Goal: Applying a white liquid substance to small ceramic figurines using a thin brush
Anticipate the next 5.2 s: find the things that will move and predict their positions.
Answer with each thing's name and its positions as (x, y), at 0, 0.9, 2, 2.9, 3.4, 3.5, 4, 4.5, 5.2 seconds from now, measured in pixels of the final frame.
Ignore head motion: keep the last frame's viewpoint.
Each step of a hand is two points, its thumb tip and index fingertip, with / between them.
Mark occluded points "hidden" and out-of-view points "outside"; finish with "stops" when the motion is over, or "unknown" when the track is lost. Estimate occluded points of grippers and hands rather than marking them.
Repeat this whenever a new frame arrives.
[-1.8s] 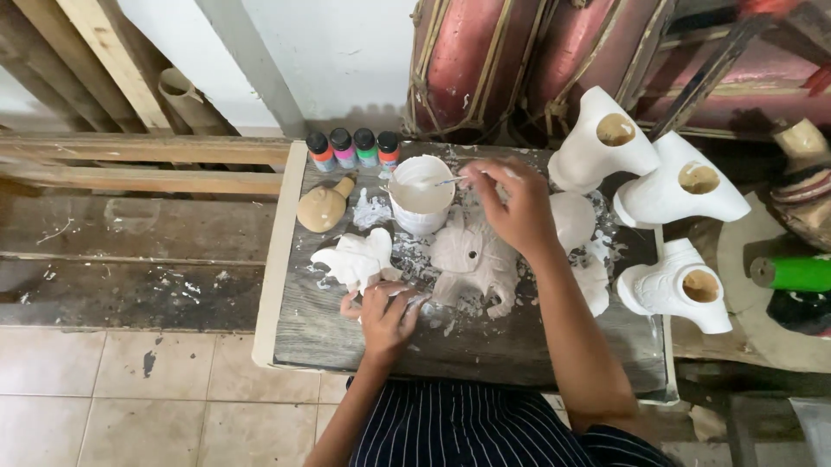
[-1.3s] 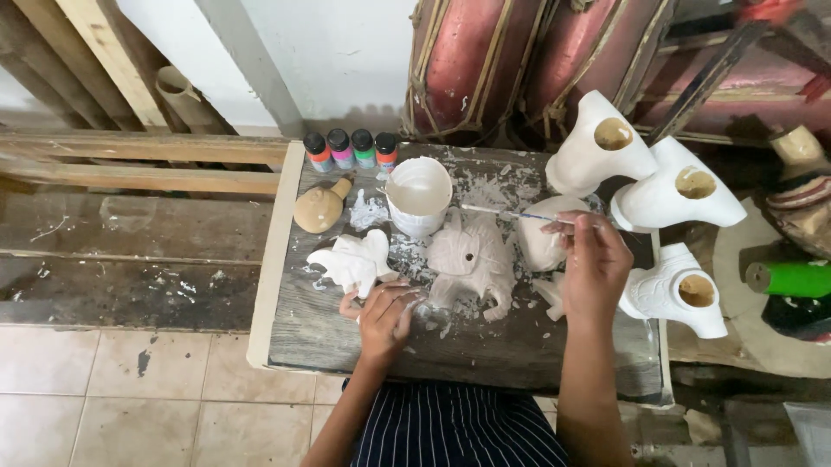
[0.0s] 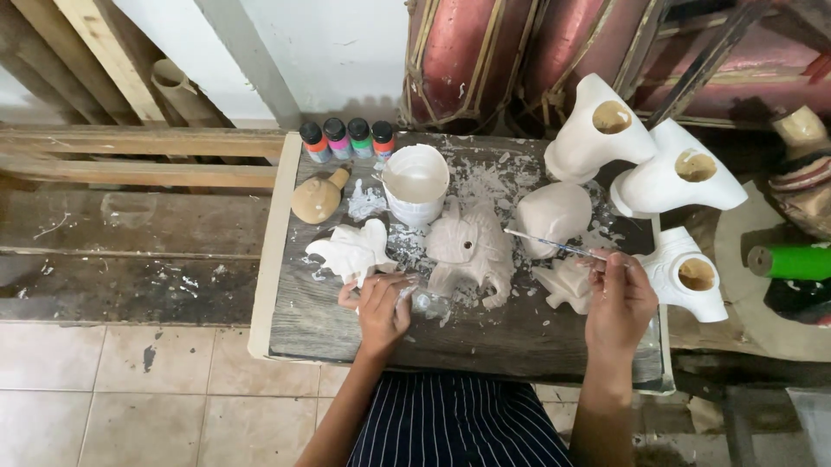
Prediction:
thin paintbrush: (564, 246) (559, 240) (562, 240) (565, 245) (551, 213) (550, 218) (557, 252) (547, 242) (541, 228)
right hand: (614, 256)/(600, 257) (605, 235)/(583, 240) (610, 232)/(584, 241) (611, 241)/(586, 247) (586, 208)/(568, 214) (587, 215)/(570, 222) (603, 243)/(579, 250) (591, 237)/(567, 243) (583, 225)/(562, 231)

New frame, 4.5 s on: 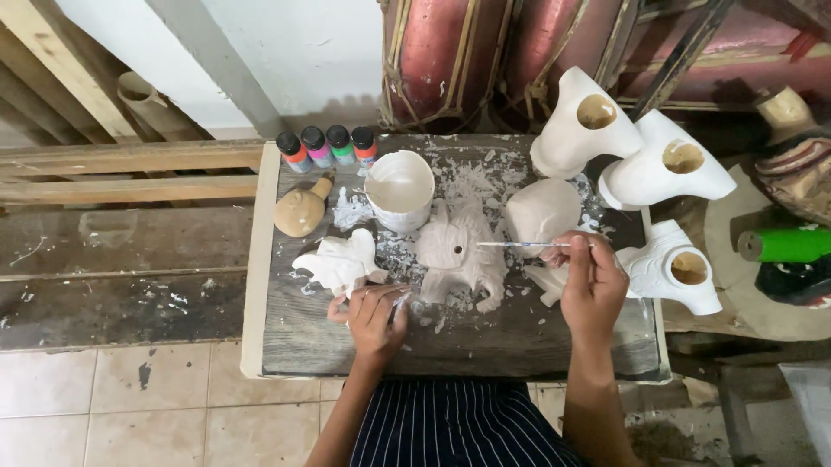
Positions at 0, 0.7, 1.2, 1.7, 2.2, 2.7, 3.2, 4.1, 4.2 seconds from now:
thin paintbrush: (535, 244) (529, 230) (531, 218) (533, 231) (535, 236) (534, 235) stops
right hand: (579, 238)/(556, 245) (571, 225)/(550, 231) (566, 217)/(548, 221) (569, 229)/(548, 232) (571, 234)/(550, 243) (572, 235)/(551, 242) (562, 230)/(541, 232) stops

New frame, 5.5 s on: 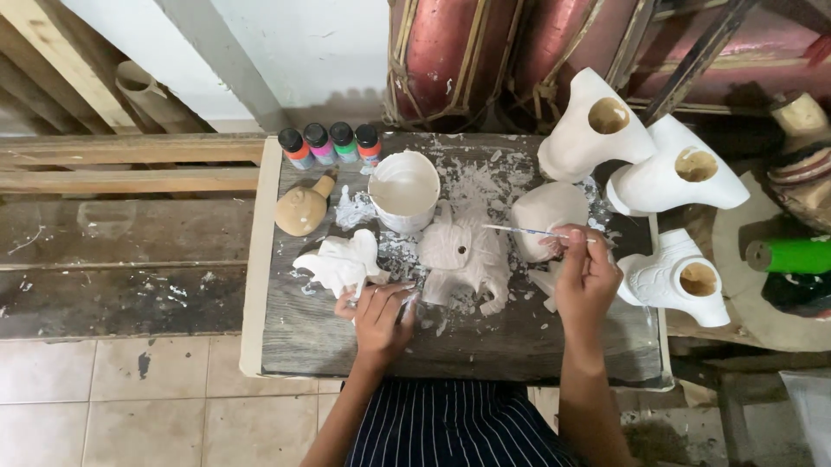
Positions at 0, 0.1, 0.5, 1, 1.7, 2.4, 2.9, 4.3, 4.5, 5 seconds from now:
thin paintbrush: (539, 232) (541, 228) (531, 239) (540, 253) (543, 256) (539, 268) (527, 273) (539, 272) (541, 252) (533, 226)
right hand: (575, 234)/(555, 240) (571, 233)/(551, 238) (562, 239)/(538, 245) (580, 252)/(554, 255) (578, 255)/(556, 261) (571, 260)/(547, 270) (561, 266)/(541, 275) (570, 261)/(546, 271) (577, 251)/(556, 255) (562, 230)/(542, 232)

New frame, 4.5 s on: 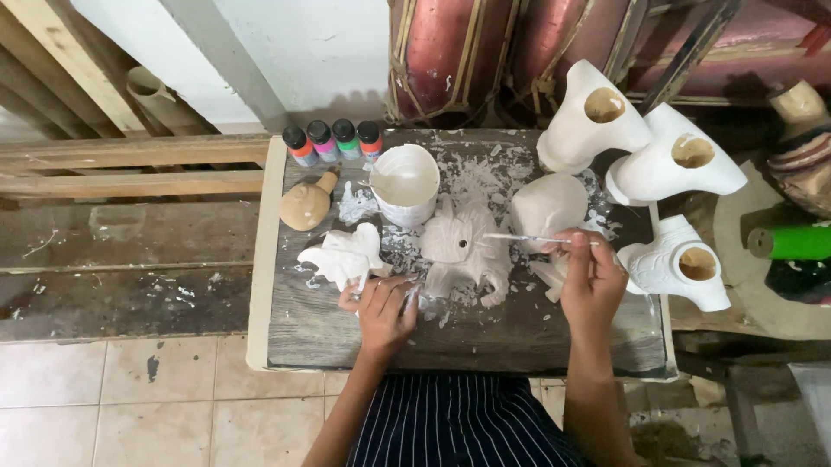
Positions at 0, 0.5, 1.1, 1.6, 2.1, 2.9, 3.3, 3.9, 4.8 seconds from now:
thin paintbrush: (540, 239) (532, 213) (526, 230) (513, 266) (531, 225) (532, 244) (530, 260) (523, 269) (535, 239)
right hand: (575, 236)/(555, 241) (560, 216)/(541, 220) (556, 228)/(534, 234) (540, 250)/(525, 266) (568, 228)/(546, 238) (566, 236)/(543, 247) (559, 239)/(539, 261) (552, 247)/(536, 267) (575, 235)/(556, 239)

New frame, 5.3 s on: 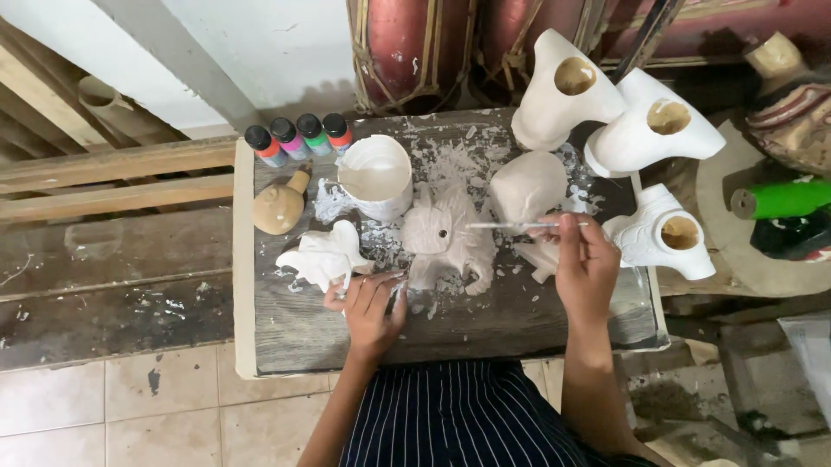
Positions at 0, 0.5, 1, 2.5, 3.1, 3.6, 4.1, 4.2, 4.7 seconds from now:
thin paintbrush: (525, 224) (523, 218) (532, 218) (533, 210) (533, 210) (527, 197) (517, 183) (513, 191) (515, 205)
right hand: (560, 213)/(541, 220) (564, 210)/(544, 217) (577, 210)/(551, 217) (560, 199)/(540, 211) (570, 194)/(547, 209) (562, 185)/(540, 197) (548, 176)/(527, 188) (546, 178)/(526, 191) (552, 177)/(527, 196)

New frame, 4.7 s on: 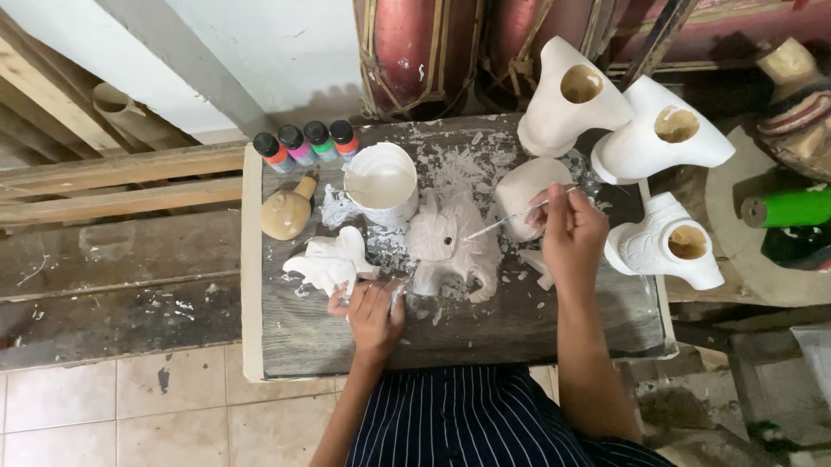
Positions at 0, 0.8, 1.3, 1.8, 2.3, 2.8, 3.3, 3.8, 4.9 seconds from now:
thin paintbrush: (519, 214) (514, 223) (513, 235) (517, 232) (519, 216) (519, 221) (528, 217) (451, 155) (465, 167)
right hand: (556, 187)/(531, 205) (549, 199)/(532, 218) (544, 206)/(527, 227) (554, 211)/(532, 227) (557, 210)/(535, 222) (557, 213)/(534, 227) (570, 209)/(548, 218) (454, 155)/(450, 154) (498, 150)/(484, 157)

